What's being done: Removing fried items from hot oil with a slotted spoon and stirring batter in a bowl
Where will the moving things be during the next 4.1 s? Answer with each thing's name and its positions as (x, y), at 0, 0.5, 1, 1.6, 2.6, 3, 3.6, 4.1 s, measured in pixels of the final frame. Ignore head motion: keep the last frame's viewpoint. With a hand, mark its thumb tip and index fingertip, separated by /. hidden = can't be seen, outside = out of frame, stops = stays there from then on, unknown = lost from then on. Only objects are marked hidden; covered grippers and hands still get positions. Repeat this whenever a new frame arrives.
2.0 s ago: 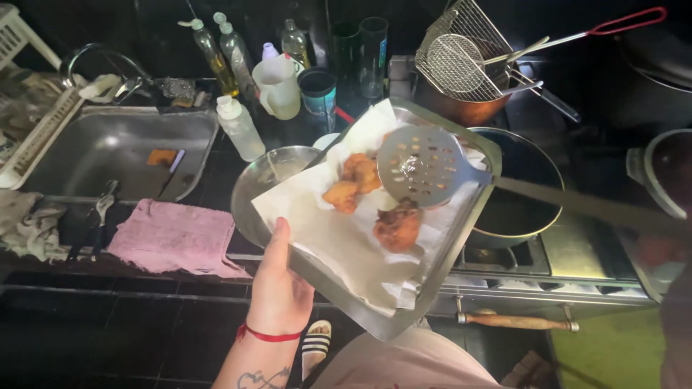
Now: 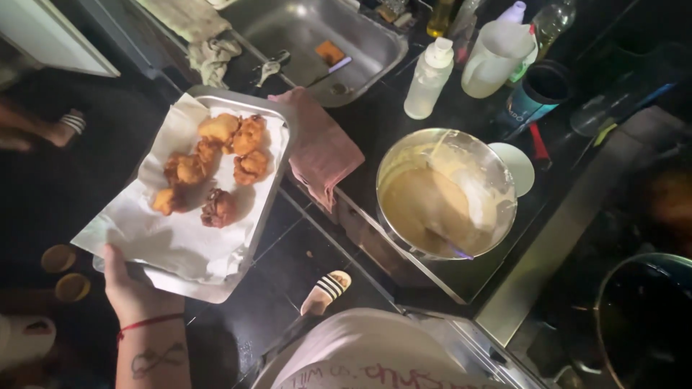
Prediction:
metal tray with paper towels and fritters: (195, 194) (260, 143) (300, 117) (296, 122) stops
steel mixing bowl of batter: (447, 194) (447, 194) (447, 194) (447, 194) (436, 195) (439, 195) (438, 200) (429, 188)
purple-handled spoon: (446, 242) (446, 242) (446, 242) (439, 233) (452, 190) (447, 263) (419, 232) (411, 234)
left hand: (110, 243)/(133, 214) (181, 147)/(202, 148) (224, 92)/(242, 121) (222, 73)/(215, 66) (417, 142)/(434, 135) (408, 146)/(423, 136) (407, 150)/(424, 139) (400, 136)/(419, 130)

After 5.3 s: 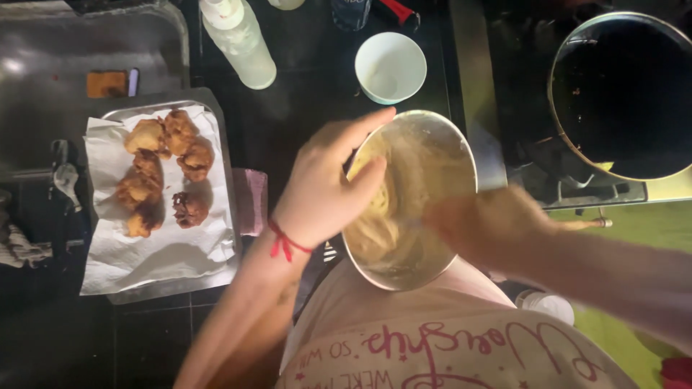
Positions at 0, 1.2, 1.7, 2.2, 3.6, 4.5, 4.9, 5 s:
steel mixing bowl of batter: (408, 200) (408, 194) (425, 196) (435, 198) (446, 195) (432, 194) (434, 189) (435, 189)
purple-handled spoon: (411, 223) (439, 145) (444, 175) (432, 204) (432, 173) (403, 166) (391, 201) (407, 158)
left hand: (377, 158)/(392, 114) (389, 194)/(395, 138) (390, 220)/(405, 142) (413, 220)/(418, 147) (420, 235)/(422, 145) (398, 238)/(396, 148) (396, 226)/(397, 136) (396, 227)/(399, 136)
right hand: (446, 217)/(457, 227) (501, 197)/(474, 157) (475, 180)/(478, 188) (468, 205)/(478, 213) (467, 208)/(451, 192) (427, 187)/(413, 171) (412, 208)/(423, 209) (426, 183)/(428, 160)

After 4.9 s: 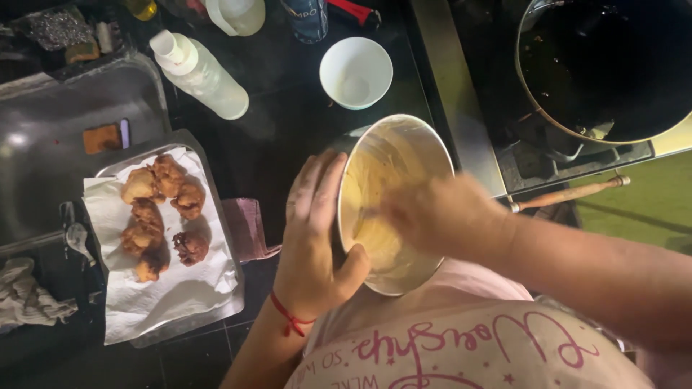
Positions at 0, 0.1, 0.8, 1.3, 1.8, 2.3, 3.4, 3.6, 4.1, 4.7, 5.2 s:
steel mixing bowl of batter: (393, 204) (393, 205) (394, 213) (385, 217) (387, 219) (391, 221) (382, 213) (373, 212) (371, 213) (377, 212) (380, 213)
purple-handled spoon: (370, 213) (378, 167) (385, 246) (419, 231) (409, 222) (405, 220) (385, 240) (399, 182) (394, 156) (379, 163) (395, 144)
left hand: (359, 249)/(343, 162) (359, 250)/(344, 162) (363, 255)/(351, 167) (359, 265)/(345, 179) (359, 269)/(344, 186) (360, 267)/(345, 188) (340, 261)/(321, 179) (322, 259)/(309, 177) (325, 257)/(311, 176) (337, 248)/(318, 170) (342, 249)/(322, 171)
right hand: (391, 216)/(404, 215) (401, 188)/(399, 165) (420, 240)/(415, 237) (451, 237)/(460, 246) (455, 233)/(446, 228) (423, 231)/(411, 216) (403, 239)/(424, 247) (430, 185)/(435, 178) (445, 164)/(429, 168) (408, 161)/(408, 170) (440, 152)/(431, 163)

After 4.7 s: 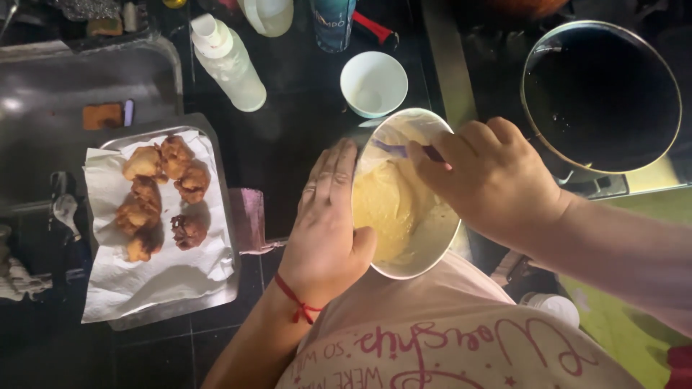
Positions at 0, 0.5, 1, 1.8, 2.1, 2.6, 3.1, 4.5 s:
steel mixing bowl of batter: (402, 193) (405, 195) (407, 200) (408, 197) (410, 199) (416, 193) (425, 195) (392, 186)
purple-handled spoon: (405, 151) (419, 138) (430, 175) (422, 181) (414, 233) (383, 217) (379, 229) (396, 216)
left hand: (358, 226)/(352, 148) (362, 228)/(355, 149) (366, 236)/(358, 156) (369, 248)/(355, 171) (369, 246)/(363, 175) (360, 233)/(362, 161) (376, 234)/(382, 157) (353, 238)/(337, 168)
right hand: (433, 152)/(432, 160) (460, 149)/(451, 158) (482, 194)/(455, 173) (450, 193)/(448, 192) (463, 222)/(455, 234) (409, 220)/(396, 203) (416, 226)/(412, 226) (417, 218)/(415, 226)

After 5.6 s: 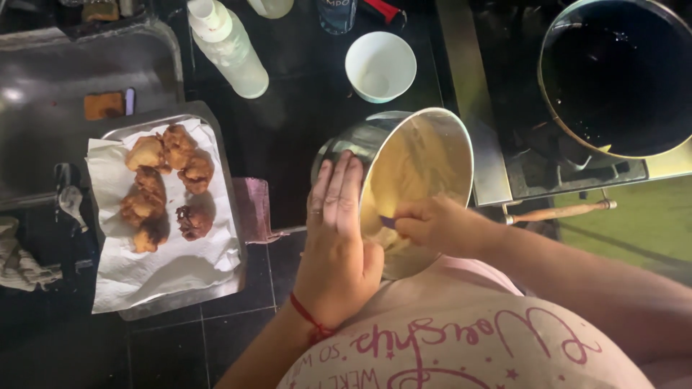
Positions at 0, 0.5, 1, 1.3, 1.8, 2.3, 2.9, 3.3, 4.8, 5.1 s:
steel mixing bowl of batter: (402, 192) (389, 192) (381, 196) (377, 198) (373, 213) (364, 208) (371, 199) (378, 196) (332, 165) (329, 167)
purple-handled spoon: (387, 221) (429, 186) (446, 178) (437, 183) (430, 184) (397, 213) (420, 187) (365, 195) stops
left hand: (361, 240)/(356, 166) (340, 244)/(323, 171) (335, 245)/(318, 174) (332, 247)/(313, 177) (325, 254)/(313, 191) (324, 253)/(313, 183) (332, 251)/(310, 185) (343, 252)/(315, 186) (279, 210)/(248, 161) (275, 210)/(238, 161)
right hand: (403, 222)/(413, 238) (467, 195)/(455, 188) (476, 193)/(478, 182) (462, 198)/(470, 188) (441, 210)/(452, 215) (414, 227)/(421, 240) (446, 210)/(446, 190) (458, 199)/(471, 193) (454, 160)/(457, 155) (409, 220)/(390, 199)

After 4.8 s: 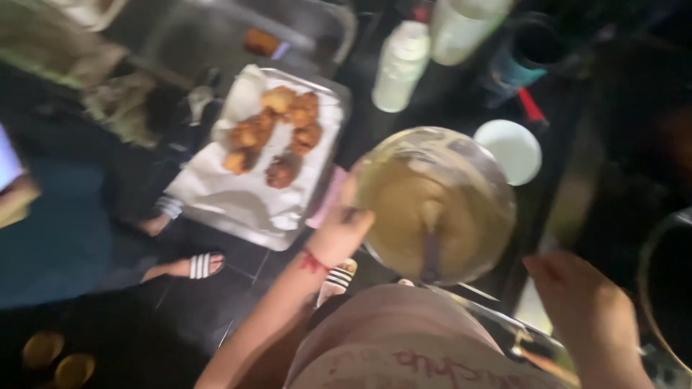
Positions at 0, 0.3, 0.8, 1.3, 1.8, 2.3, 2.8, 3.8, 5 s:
steel mixing bowl of batter: (435, 206) (435, 207) (418, 209) (424, 212) (416, 210) (416, 211) (425, 220) (437, 237) (440, 238)
purple-handled spoon: (430, 246) (430, 246) (430, 246) (427, 240) (453, 205) (416, 208) (428, 190) (432, 198) (441, 251)
left hand: (367, 212)/(370, 160) (366, 210)/(365, 155) (355, 212)/(370, 159) (355, 207)/(373, 153) (351, 205)/(371, 153) (356, 199)/(375, 153) (361, 204)/(387, 159) (376, 208)/(401, 170) (375, 234)/(384, 188)
right hand: (532, 268)/(533, 265) (469, 292)/(467, 264) (431, 297)/(406, 275) (405, 247)/(432, 238) (418, 209)/(430, 197) (409, 211)/(408, 218) (429, 195)/(431, 192) (448, 232)/(427, 190) (429, 231)/(430, 211)

